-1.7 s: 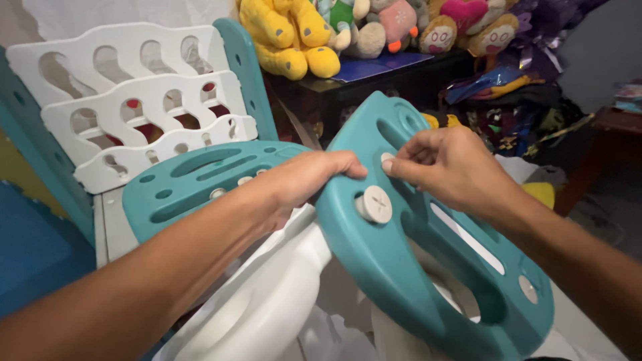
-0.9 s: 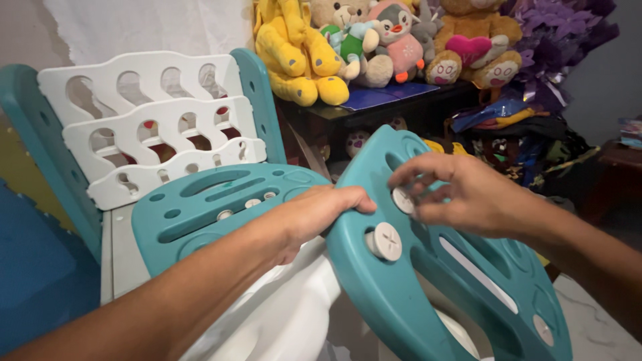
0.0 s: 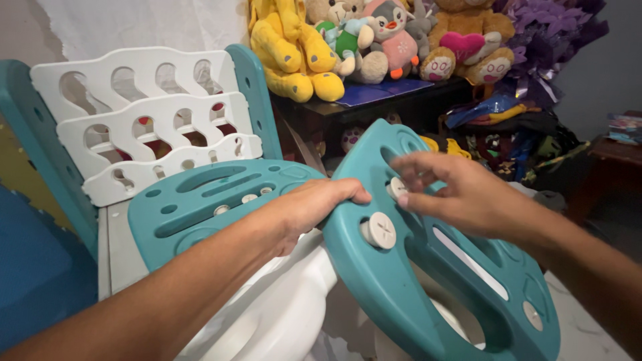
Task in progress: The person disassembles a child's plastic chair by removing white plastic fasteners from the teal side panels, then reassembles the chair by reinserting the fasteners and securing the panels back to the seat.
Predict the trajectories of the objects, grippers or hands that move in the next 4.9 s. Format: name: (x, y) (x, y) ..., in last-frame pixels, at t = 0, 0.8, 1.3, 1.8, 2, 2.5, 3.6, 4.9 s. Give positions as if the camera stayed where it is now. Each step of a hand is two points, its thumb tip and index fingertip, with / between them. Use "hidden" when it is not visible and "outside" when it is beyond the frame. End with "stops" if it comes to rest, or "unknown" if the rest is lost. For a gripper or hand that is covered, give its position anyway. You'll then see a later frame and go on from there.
teal car-shaped side panel: (433, 251) (441, 249) (435, 253) (435, 254) (429, 255) (434, 252) (424, 254) (421, 259)
white plastic chair seat: (281, 309) (285, 310) (276, 309) (277, 311) (275, 312) (276, 311) (272, 315) (279, 323)
white plastic screw fastener: (398, 189) (404, 190) (398, 193) (398, 195) (396, 195) (395, 193) (386, 198) (386, 196)
white plastic screw fastener: (533, 316) (531, 310) (519, 315) (518, 314) (519, 313) (521, 311) (509, 314) (508, 316)
left hand: (365, 194)/(368, 213) (367, 195)/(369, 210) (364, 196)/(365, 210) (363, 197)/(363, 212) (362, 197)/(363, 212) (357, 196)/(358, 211) (350, 200)/(351, 213) (352, 199)/(353, 217)
right hand: (399, 203)/(394, 170) (527, 306)/(536, 316) (517, 316)/(521, 316) (522, 316)/(528, 322) (517, 329)/(519, 323) (528, 312)/(534, 320) (518, 322)/(510, 315) (390, 209)/(384, 197)

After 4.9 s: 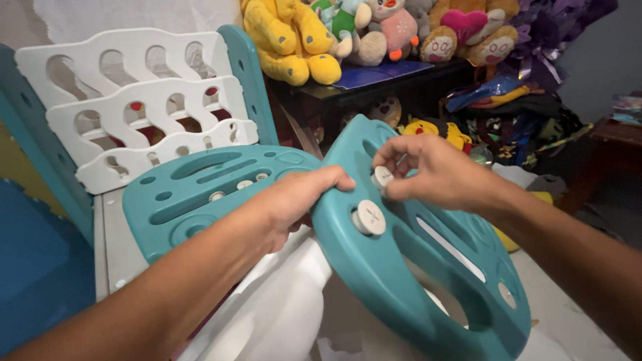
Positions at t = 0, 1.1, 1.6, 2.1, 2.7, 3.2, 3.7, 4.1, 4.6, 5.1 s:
teal car-shaped side panel: (419, 241) (435, 258) (438, 261) (434, 184) (469, 132) (432, 117) (411, 127) (431, 141) (480, 194) (502, 225)
white plastic chair seat: (276, 306) (297, 317) (302, 319) (346, 284) (417, 265) (410, 256) (402, 255) (404, 284) (508, 237) (524, 275)
white plastic screw fastener: (383, 178) (400, 197) (407, 198) (371, 126) (390, 82) (348, 89) hidden hidden hidden hidden
white plastic screw fastener: (369, 218) (391, 239) (390, 238) (353, 162) (381, 124) (360, 134) (331, 149) (350, 171) (414, 266) (459, 342)
white plastic screw fastener: (507, 295) (525, 317) (527, 317) hidden hidden hidden hidden hidden hidden (607, 159)
left hand: (349, 181)/(350, 200) (370, 198)/(367, 219) (372, 199)/(370, 217) (328, 127)/(339, 144) (345, 83)/(361, 114) (317, 110)/(325, 138) (410, 73)/(389, 68) (415, 175)/(384, 144) (463, 237)/(429, 175) (488, 260)/(464, 189)
right hand: (388, 191)/(382, 179) (398, 202)/(396, 184) (442, 301)/(434, 222) (437, 221)/(414, 154) (491, 171)/(430, 107) (460, 155)/(394, 101) (445, 153)/(383, 108) (450, 178)/(402, 100) (557, 151)/(540, 103) (603, 162)/(630, 159)

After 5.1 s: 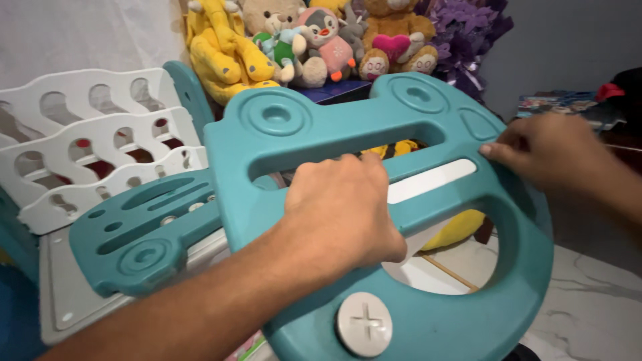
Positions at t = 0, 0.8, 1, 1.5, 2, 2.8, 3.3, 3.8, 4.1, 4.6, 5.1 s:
teal car-shaped side panel: (391, 216) (368, 213) (368, 207) (371, 206) (375, 213) (373, 219) (347, 212) (336, 205) (336, 203) (327, 215) (327, 216)
white plastic chair seat: (411, 256) (394, 250) (391, 241) (397, 236) (400, 246) (401, 250) (383, 241) (375, 233) (373, 232) (361, 239) (358, 242)
white plastic screw fastener: (364, 324) (342, 318) (335, 315) (347, 306) (353, 318) (348, 316) (291, 294) (278, 296) (274, 296) (242, 313) (249, 319)
white plastic screw fastener: (488, 150) (469, 150) (469, 139) (466, 143) (466, 148) (466, 156) (448, 147) (434, 128) (431, 130) (426, 129) (425, 127)
left hand: (382, 247)/(362, 190) (362, 250)/(341, 191) (358, 249)/(336, 184) (371, 257)/(345, 167) (374, 260)/(353, 177) (369, 260)/(352, 182) (336, 249)/(333, 177) (331, 248)/(314, 171) (343, 239)/(315, 164) (382, 210)/(353, 151) (384, 209)/(354, 152)
right hand: (484, 154)/(506, 149) (479, 155)/(475, 146) (483, 149)/(496, 142) (465, 147)/(477, 140) (469, 136)/(493, 144) (467, 160)/(482, 159) (464, 150)/(466, 146) (441, 133)/(434, 149) (458, 138)/(437, 149) (424, 183)/(417, 178) (447, 168)/(442, 120)

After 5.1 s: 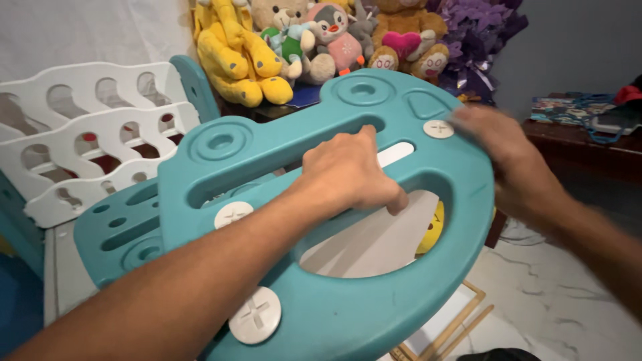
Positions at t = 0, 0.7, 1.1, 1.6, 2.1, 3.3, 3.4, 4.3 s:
white plastic chair seat: (366, 243) (366, 251) (366, 256) (379, 252) (370, 256) (371, 248) (374, 252) (368, 255)
white plastic screw fastener: (234, 215) (245, 220) (244, 224) hidden hidden hidden hidden (262, 220)
white plastic screw fastener: (255, 315) (270, 324) (269, 328) (284, 328) (256, 332) (260, 320) (263, 322) (285, 310)
white plastic screw fastener: (438, 128) (442, 139) (440, 140) (461, 142) (458, 144) (441, 141) (444, 143) (448, 146)
left hand: (393, 211)/(365, 152) (400, 220)/(374, 162) (399, 223)/(376, 164) (438, 190)/(403, 146) (453, 151)/(449, 130) (426, 150)/(388, 121) (426, 153)/(386, 120) (336, 173)/(342, 165)
right hand: (459, 171)/(456, 122) (440, 144)/(452, 132) (439, 146)/(450, 139) (484, 145)/(476, 150) (480, 148)/(467, 143) (441, 147)/(459, 131) (441, 152)/(454, 139) (374, 197)/(364, 184)

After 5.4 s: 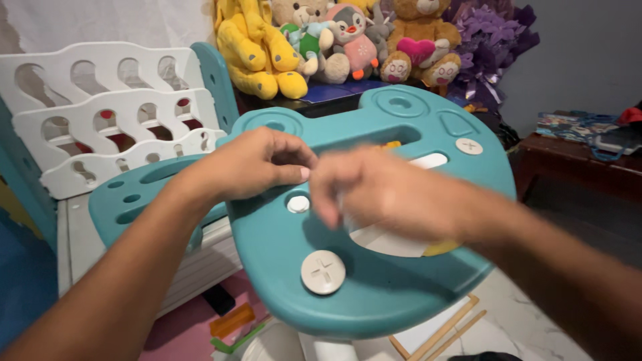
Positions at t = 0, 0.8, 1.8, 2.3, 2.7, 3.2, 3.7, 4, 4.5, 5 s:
white plastic chair seat: (386, 244) (339, 348) (401, 231) (401, 231) (399, 235) (388, 229) (391, 230) (391, 231) (391, 236) (410, 229)
white plastic screw fastener: (346, 206) (364, 273) (358, 134) (299, 127) (184, 127) (164, 198) (159, 204) (156, 207) (149, 215) (149, 215)
white plastic screw fastener: (323, 272) (339, 280) (336, 141) (306, 124) (213, 131) (169, 199) (164, 206) stops
white plastic screw fastener: (468, 146) (476, 152) (471, 150) (468, 149) (466, 151) (444, 143) (446, 146) (446, 147) (457, 152) (460, 157)
left hand: (305, 178)/(313, 168) (323, 184)/(326, 174) (321, 98)/(352, 122) (302, 105)/(316, 116) (206, 124)/(204, 117) (172, 196)/(161, 190) (175, 207)/(157, 201) (178, 209)/(164, 191) (320, 127)/(331, 122) (384, 154)/(369, 173)
right hand: (349, 220)/(334, 223) (379, 302)/(338, 296) (337, 155)/(324, 117) (274, 168)/(292, 51) (281, 185)/(288, 156) (269, 181)/(283, 173) (272, 176)/(293, 184) (267, 176)/(291, 186) (298, 181)/(297, 176) (470, 160)/(469, 155)

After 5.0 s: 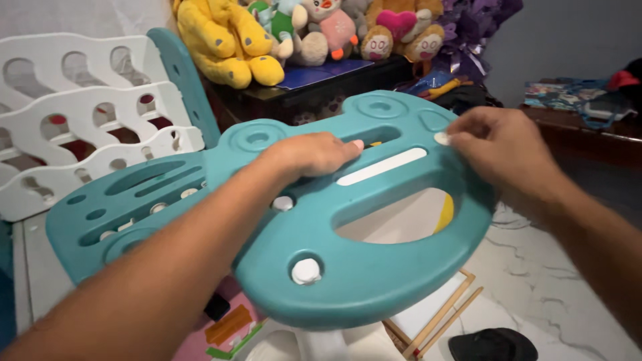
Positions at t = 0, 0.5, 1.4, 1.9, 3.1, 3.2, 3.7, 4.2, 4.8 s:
teal car-shaped side panel: (356, 199) (364, 197) (360, 208) (334, 210) (322, 200) (319, 207) (327, 223) (320, 231) (332, 221)
white plastic chair seat: (396, 221) (402, 222) (394, 241) (377, 240) (365, 232) (356, 241) (407, 255) (431, 241) (451, 252)
white plastic screw fastener: (443, 138) (453, 139) (473, 134) (457, 125) (430, 117) (423, 118) (390, 133) (361, 150) (365, 147)
left hand: (363, 143)/(349, 164) (392, 148)/(369, 167) (406, 164)/(372, 169) (461, 134)/(469, 117) (431, 154)/(363, 124) (432, 161)/(374, 133) (387, 135)/(369, 173) (353, 142)/(363, 175) (355, 143)/(360, 164)
right hand: (456, 143)/(454, 137) (449, 142)/(477, 152) (511, 129)/(526, 118) (488, 140)/(461, 157) (484, 150)/(444, 152) (466, 167)/(436, 149) (407, 164)/(393, 142) (393, 175)/(374, 157) (400, 171)/(386, 163)

